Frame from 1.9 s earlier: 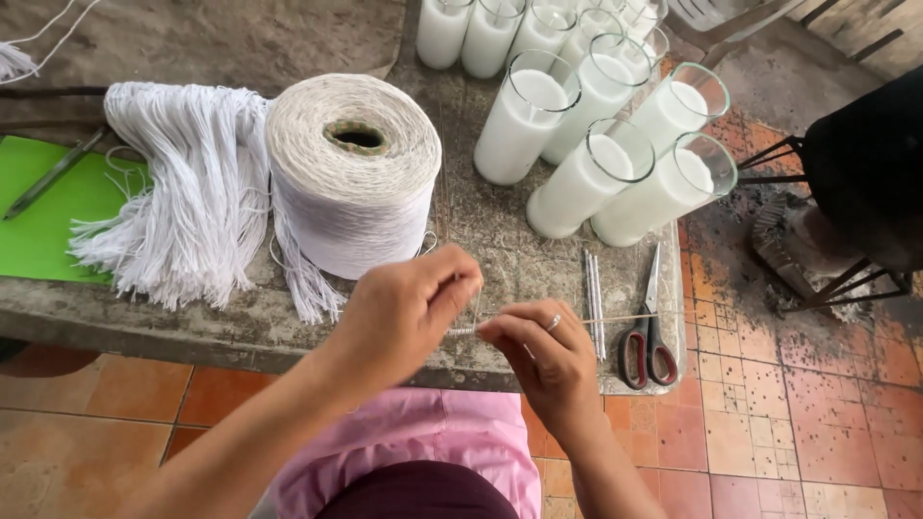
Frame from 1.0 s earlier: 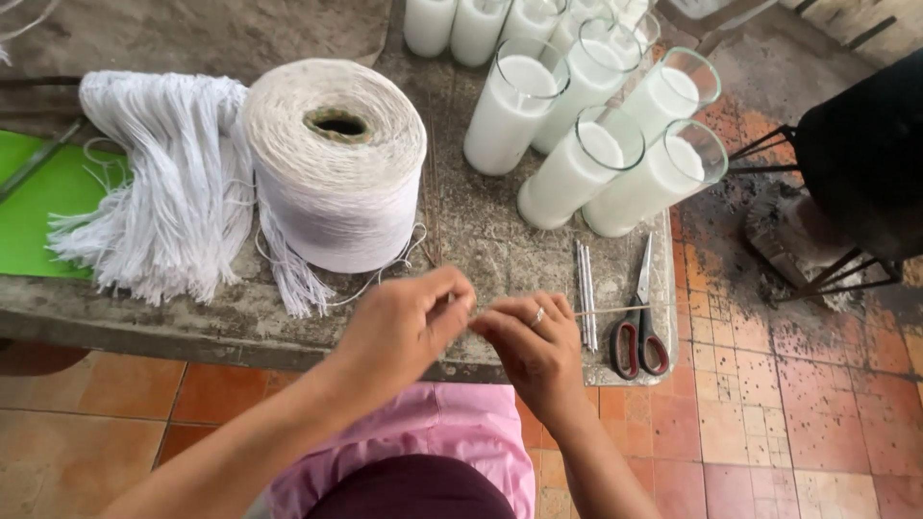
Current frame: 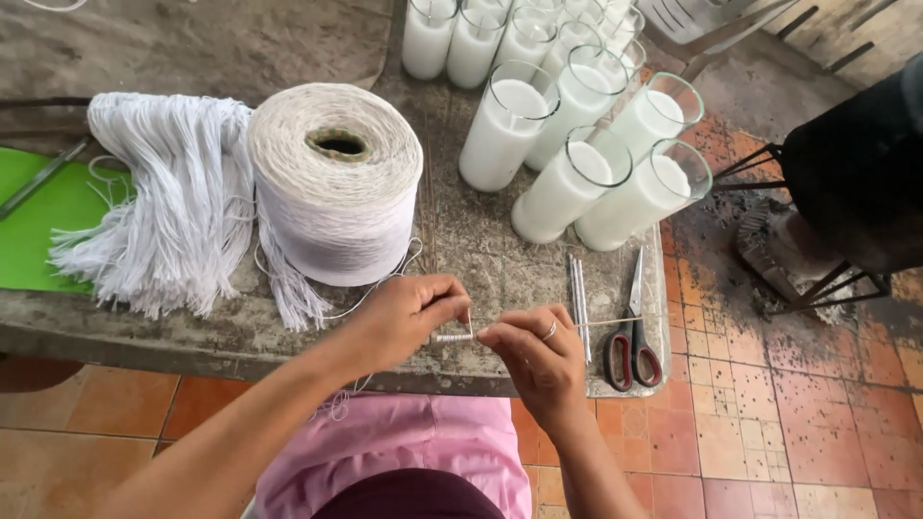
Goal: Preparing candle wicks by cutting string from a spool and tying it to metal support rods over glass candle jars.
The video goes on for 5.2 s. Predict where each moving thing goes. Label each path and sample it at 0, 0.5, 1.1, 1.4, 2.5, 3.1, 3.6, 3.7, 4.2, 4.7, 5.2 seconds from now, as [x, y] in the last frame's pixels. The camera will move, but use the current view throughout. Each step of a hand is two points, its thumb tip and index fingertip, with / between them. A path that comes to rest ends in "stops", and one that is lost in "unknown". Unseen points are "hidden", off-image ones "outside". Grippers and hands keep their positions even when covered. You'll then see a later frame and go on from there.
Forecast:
thin metal rod: [554, 326] [557, 325] [547, 326] [549, 325] [563, 311] [563, 314] [563, 329] [570, 324] [578, 324] [569, 300] [568, 300]
strand of white string: [469, 321] [467, 310] [465, 314] [475, 338] [497, 330] [499, 330] [486, 324] [476, 324] [489, 319] [502, 304] [484, 303]
left hand: [461, 302]/[460, 324] [463, 296]/[457, 310] [460, 293]/[464, 313] [473, 351]/[458, 374] [496, 355]/[490, 373] [501, 355]/[488, 367] [494, 309]/[483, 327] [491, 319]/[493, 338] [484, 308]/[482, 320] [509, 326]/[510, 345] [491, 314]/[495, 327]
right hand: [488, 332]/[482, 335] [490, 332]/[487, 327] [486, 332]/[485, 331] [475, 327]/[478, 325] [513, 305]/[505, 308] [510, 312]/[505, 309] [495, 340]/[495, 337] [503, 331]/[501, 326] [503, 337]/[500, 334] [513, 294]/[516, 298] [519, 302]/[511, 309]

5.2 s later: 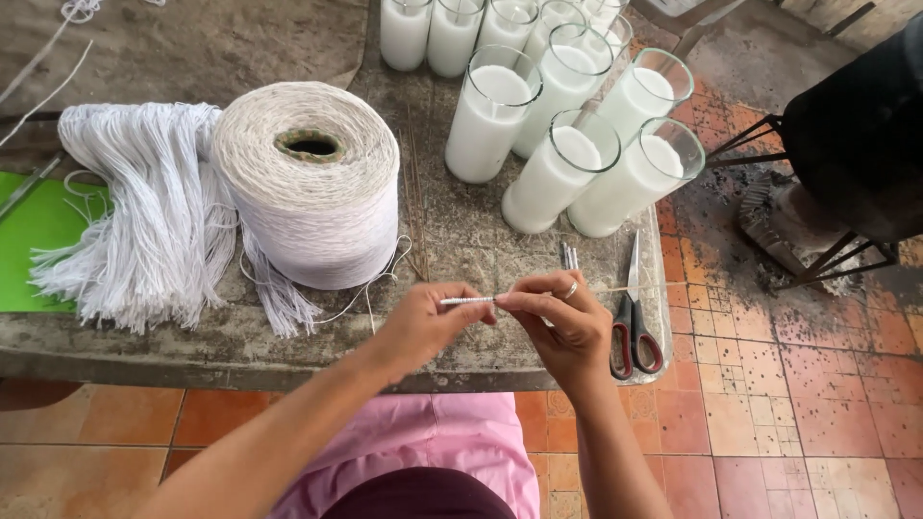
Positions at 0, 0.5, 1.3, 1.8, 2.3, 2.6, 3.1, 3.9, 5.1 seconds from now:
thin metal rod: [560, 293] [552, 299] [524, 343] [532, 342] [529, 333] [479, 184] [500, 181] [491, 160] [456, 142]
strand of white string: [476, 300] [478, 299] [455, 423] [424, 402] [452, 415] [475, 306] [481, 299] [485, 285] [474, 279]
tall glass jar of white wax: [490, 115] [490, 115] [490, 115] [490, 115] [490, 115] [490, 115] [490, 115] [490, 115] [466, 88]
left hand: [483, 311]/[488, 324] [472, 279]/[473, 304] [462, 403]/[459, 402] [475, 362]/[520, 357] [467, 407]/[475, 399] [479, 325]/[481, 312] [477, 297]/[485, 290] [482, 288]/[484, 281] [470, 276]/[475, 274]
right hand: [510, 297]/[502, 305] [503, 309]/[483, 315] [473, 408]/[464, 412] [488, 389]/[462, 398] [485, 393]/[472, 392] [468, 352]/[487, 317] [467, 311]/[472, 313] [483, 240]/[484, 229] [426, 149]/[496, 111]

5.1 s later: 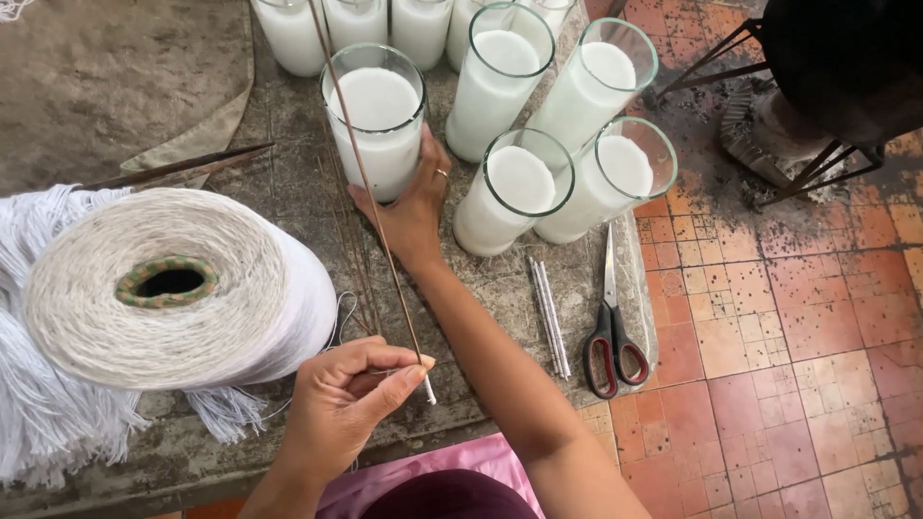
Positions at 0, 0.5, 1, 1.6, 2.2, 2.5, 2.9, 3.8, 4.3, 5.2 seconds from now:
thin metal rod: [374, 209] [380, 246] [353, 242] [360, 264] [365, 268] [369, 265] [366, 275] [394, 266] [410, 279] [452, 287]
strand of white string: [424, 376] [419, 391] [395, 415] [386, 430] [379, 431] [383, 427] [378, 431] [413, 403] [436, 425] [468, 428]
tall glass jar of white wax: [376, 125] [391, 128] [383, 132] [393, 136] [384, 133] [386, 133] [387, 135] [410, 140] [422, 160] [422, 160]
left hand: [418, 374]/[424, 369] [414, 389]/[420, 384] [393, 412]/[399, 406] [383, 429]/[389, 423] [381, 433]/[385, 425] [384, 432]/[387, 423] [381, 436]/[384, 428] [413, 399]/[418, 394] [435, 422]/[442, 412] [465, 433]/[474, 427]
right hand: [351, 189]/[425, 129] [386, 173]/[438, 126] [404, 172]/[434, 128] [372, 182]/[454, 142] [401, 174]/[446, 136] [362, 178]/[447, 141] [359, 179]/[450, 142] [370, 181]/[461, 159] [383, 243]/[445, 199] [467, 436]/[452, 442]

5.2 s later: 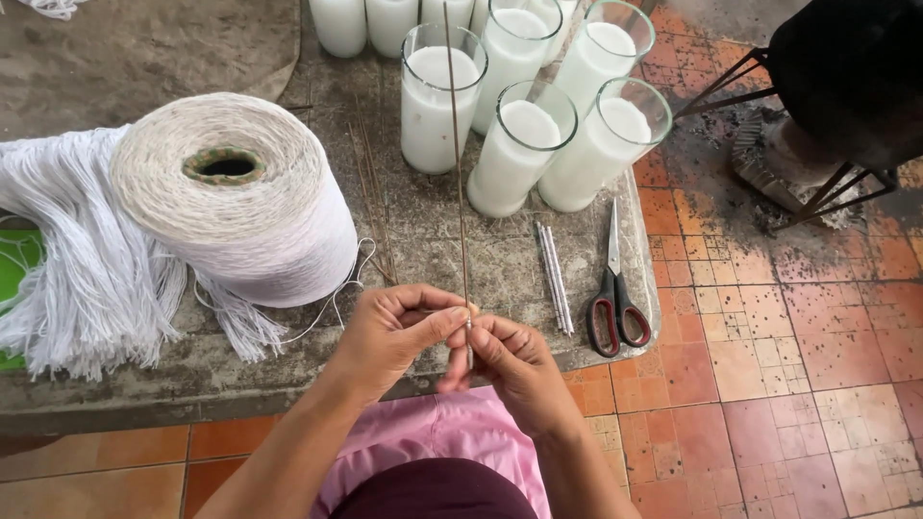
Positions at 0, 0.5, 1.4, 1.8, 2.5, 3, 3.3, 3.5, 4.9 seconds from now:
thin metal rod: [460, 195] [448, 203] [450, 219] [459, 207] [454, 218] [457, 223] [454, 225] [466, 234] [471, 243]
left hand: [465, 322]/[474, 322] [464, 320]/[473, 323] [468, 315]/[473, 317] [466, 315]/[472, 308] [464, 319]/[475, 310] [466, 311]/[474, 306] [467, 314]/[472, 307] [465, 314]/[472, 314] [477, 299]/[479, 291]

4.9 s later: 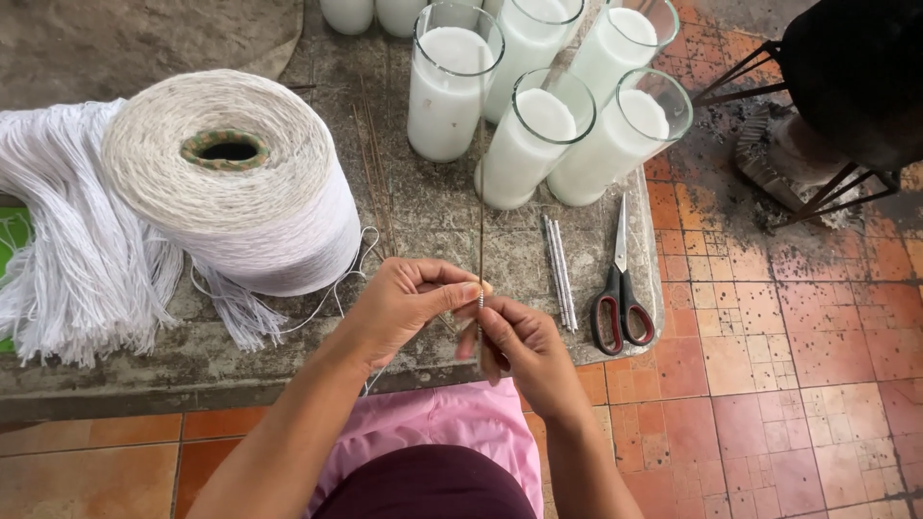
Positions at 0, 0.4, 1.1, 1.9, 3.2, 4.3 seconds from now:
right hand: [479, 310]/[458, 321] [474, 308]/[468, 319] [472, 305]/[472, 315] [463, 311]/[478, 305] [485, 297]/[471, 309] [470, 317]/[478, 305]

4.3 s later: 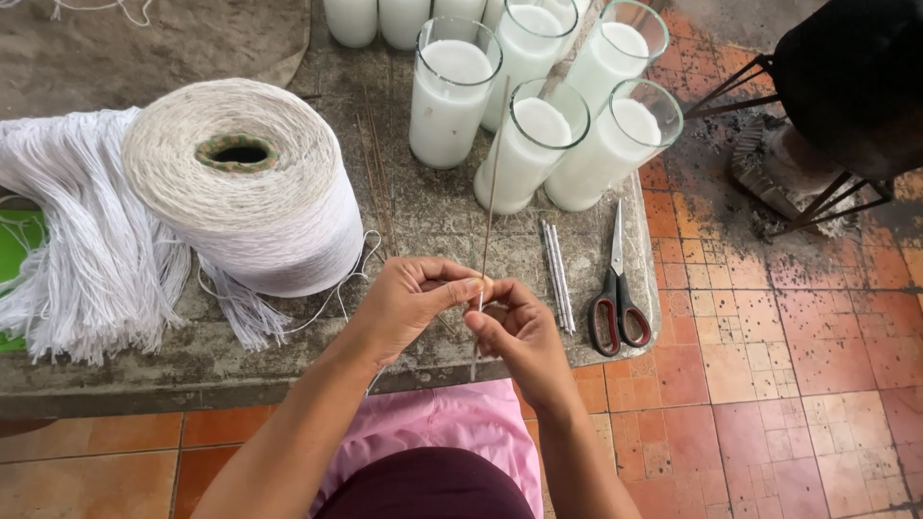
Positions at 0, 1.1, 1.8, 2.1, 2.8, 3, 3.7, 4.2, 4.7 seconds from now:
thin metal rod: [487, 231] [481, 230] [511, 239] [495, 238] [475, 238] [474, 238] [472, 244] [478, 247] [470, 247]
strand of white string: [480, 300] [482, 292] [486, 281] [346, 331] [484, 294] [484, 296] [481, 299] [481, 305] [377, 380]
left hand: [485, 284]/[487, 277] [485, 282]/[489, 273] [458, 286]/[477, 276] [496, 298]/[503, 267] [485, 282]/[489, 272] [488, 286]/[489, 275] [490, 285]/[489, 276] [488, 290]/[493, 284] [486, 290]/[476, 290]
right hand: [468, 317]/[476, 305] [475, 302]/[481, 308] [522, 274]/[511, 292] [510, 289]/[503, 309] [484, 298]/[487, 310] [493, 296]/[479, 315] [494, 299]/[473, 318] [488, 304]/[473, 324] [464, 310]/[466, 312]

